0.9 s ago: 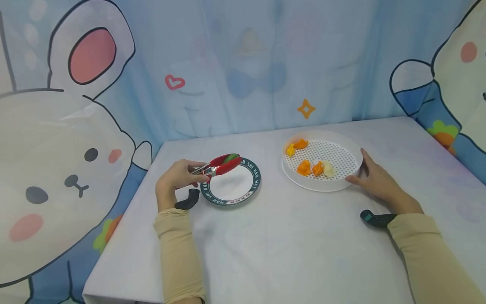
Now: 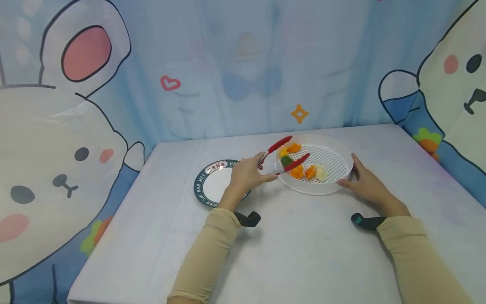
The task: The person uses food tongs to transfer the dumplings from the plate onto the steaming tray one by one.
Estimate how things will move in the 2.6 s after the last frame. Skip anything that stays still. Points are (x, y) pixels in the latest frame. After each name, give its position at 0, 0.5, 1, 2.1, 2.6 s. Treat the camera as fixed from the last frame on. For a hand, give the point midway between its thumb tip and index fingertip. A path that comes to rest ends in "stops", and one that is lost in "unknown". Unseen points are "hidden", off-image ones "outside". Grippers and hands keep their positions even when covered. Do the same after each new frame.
red-tipped metal food tongs: (278, 159) (255, 150) (223, 147) (217, 176) (221, 176)
left hand: (283, 164) (262, 154) (232, 151) (226, 179) (232, 182)

